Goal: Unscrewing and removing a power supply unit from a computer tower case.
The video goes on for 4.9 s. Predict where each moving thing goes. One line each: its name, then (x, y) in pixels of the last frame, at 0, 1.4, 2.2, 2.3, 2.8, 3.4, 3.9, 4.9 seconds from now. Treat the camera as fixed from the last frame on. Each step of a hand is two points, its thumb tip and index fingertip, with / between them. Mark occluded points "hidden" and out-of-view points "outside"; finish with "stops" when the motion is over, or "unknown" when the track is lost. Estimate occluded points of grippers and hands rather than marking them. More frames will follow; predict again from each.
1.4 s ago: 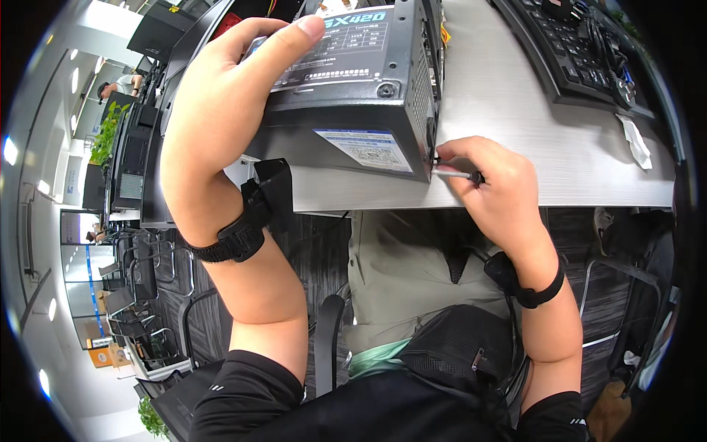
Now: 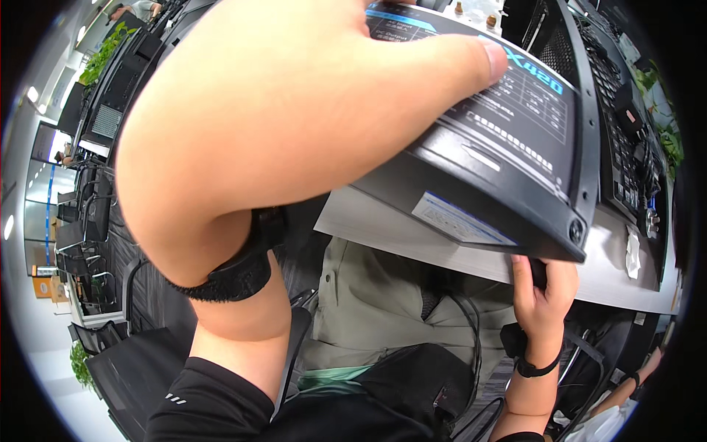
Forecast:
black-handled screwdriver: (538, 272) (524, 268) (499, 243) (503, 246) (496, 248) hidden hidden (500, 243)
GX420 power supply unit: (486, 116) (458, 103) (431, 95) (428, 96) (446, 102) (488, 109) (460, 93) (420, 75)
left hand: (516, 41)/(438, 1) (441, 44)/(440, 5) (433, 27)/(386, 20) (429, 31)/(384, 21) (444, 36)/(392, 15) (494, 47)/(418, 1) (507, 42)/outside (443, 19)/(387, 23)
right hand: (517, 252)/(526, 245) (502, 256)/(518, 252) (502, 253)/(518, 240) (501, 255)/(520, 242) (498, 258)/(513, 252) (522, 276)/(525, 260) (519, 273)/(527, 259) (511, 257)/(519, 248)

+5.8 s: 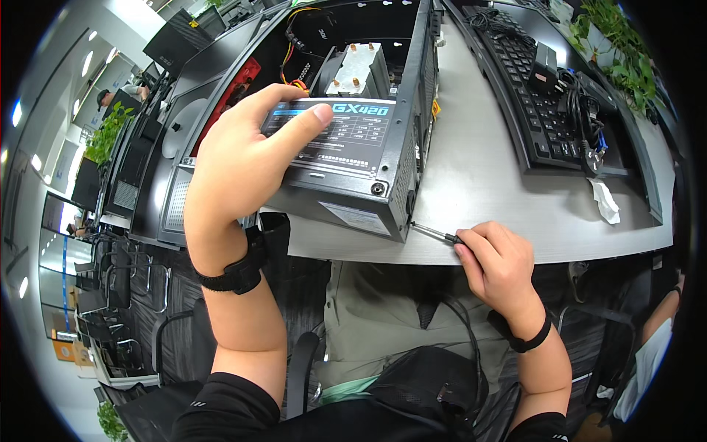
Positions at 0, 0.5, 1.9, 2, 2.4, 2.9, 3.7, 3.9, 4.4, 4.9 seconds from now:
black-handled screwdriver: (447, 238) (450, 230) (449, 235) (451, 238) (454, 238) (448, 242) (428, 291) (424, 294) (425, 292) (420, 284)
black computer tower case: (337, 94) (337, 94) (337, 94) (337, 94) (337, 94) (340, 99) (352, 127) stops
GX420 power supply unit: (331, 138) (337, 136) (337, 137) (337, 138) (344, 138) (338, 139) (304, 187) stops
left hand: (323, 112)/(300, 105) (332, 110)/(304, 101) (335, 114)/(308, 107) (334, 112)/(306, 105) (338, 118)/(304, 103) (341, 130)/(302, 103) (308, 164)/(296, 132) stops
right hand: (462, 245)/(465, 236) (460, 238)/(463, 226) (456, 243)/(463, 239) (454, 245)/(463, 238) (458, 244)/(463, 235) (453, 245)/(459, 245) (441, 283)/(423, 299) (432, 286)/(417, 307) (434, 283)/(422, 303) (427, 285)/(418, 302)

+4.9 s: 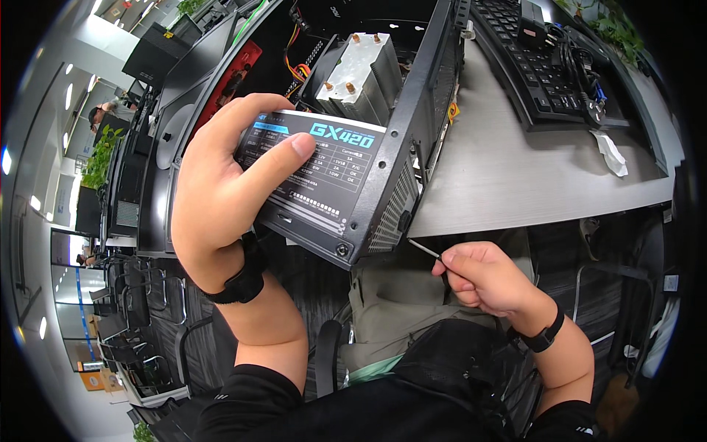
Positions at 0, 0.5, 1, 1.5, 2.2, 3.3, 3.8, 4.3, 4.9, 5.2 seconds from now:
GX420 power supply unit: (306, 169) (309, 171) (316, 169) (315, 169) (316, 165) (314, 166) (317, 166) (319, 166) stops
right hand: (444, 256)/(437, 275) (435, 260)/(435, 258) (442, 261)/(452, 259) (438, 260)/(452, 261) (450, 268)/(452, 255) (446, 254)/(440, 270) (441, 266)/(448, 257) (443, 268)/(448, 257) (443, 260)/(442, 264) (448, 264)/(450, 250)

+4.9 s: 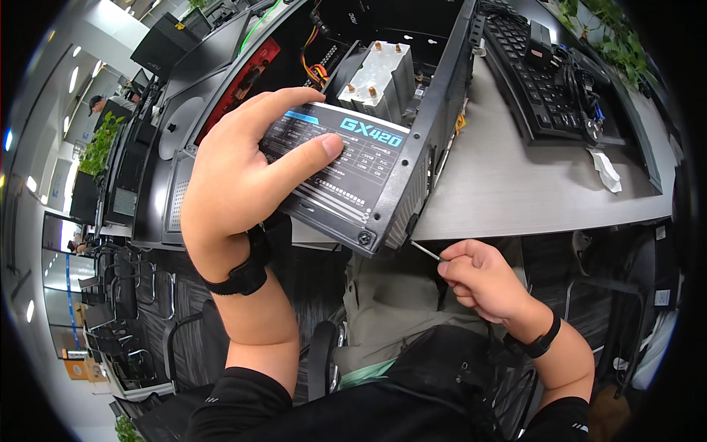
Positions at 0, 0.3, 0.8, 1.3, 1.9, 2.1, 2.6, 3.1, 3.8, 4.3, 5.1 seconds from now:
black-handled screwdriver: (440, 259) (439, 257) (441, 259) (440, 264) (438, 258) (438, 260) (437, 260) (446, 262) (436, 256) (438, 257) (480, 250)
GX420 power supply unit: (335, 164) (339, 161) (340, 161) (333, 161) (328, 162) (327, 162) (329, 162) (330, 160) (329, 160) (328, 161) (311, 157)
right hand: (442, 264)/(440, 269) (447, 268)/(450, 255) (444, 263)/(443, 262) (446, 255)/(440, 270) (443, 260)/(437, 263) (443, 258)/(434, 268) (440, 271)/(442, 256) (442, 272)/(443, 262) (440, 268)/(440, 256) (440, 260)/(441, 264) (471, 253)/(475, 245)

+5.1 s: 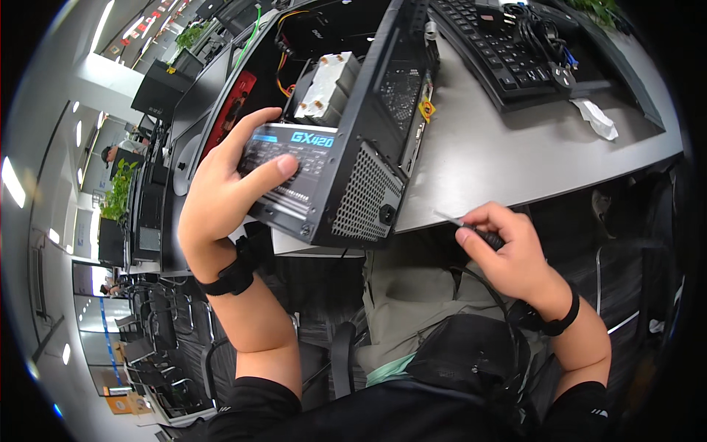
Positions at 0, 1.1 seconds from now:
black-handled screwdriver: (471, 229) (450, 166)
GX420 power supply unit: (287, 171) (273, 176)
left hand: (293, 162)/(276, 118) (298, 189)/(268, 128)
right hand: (462, 233)/(466, 225) (440, 171)/(444, 167)

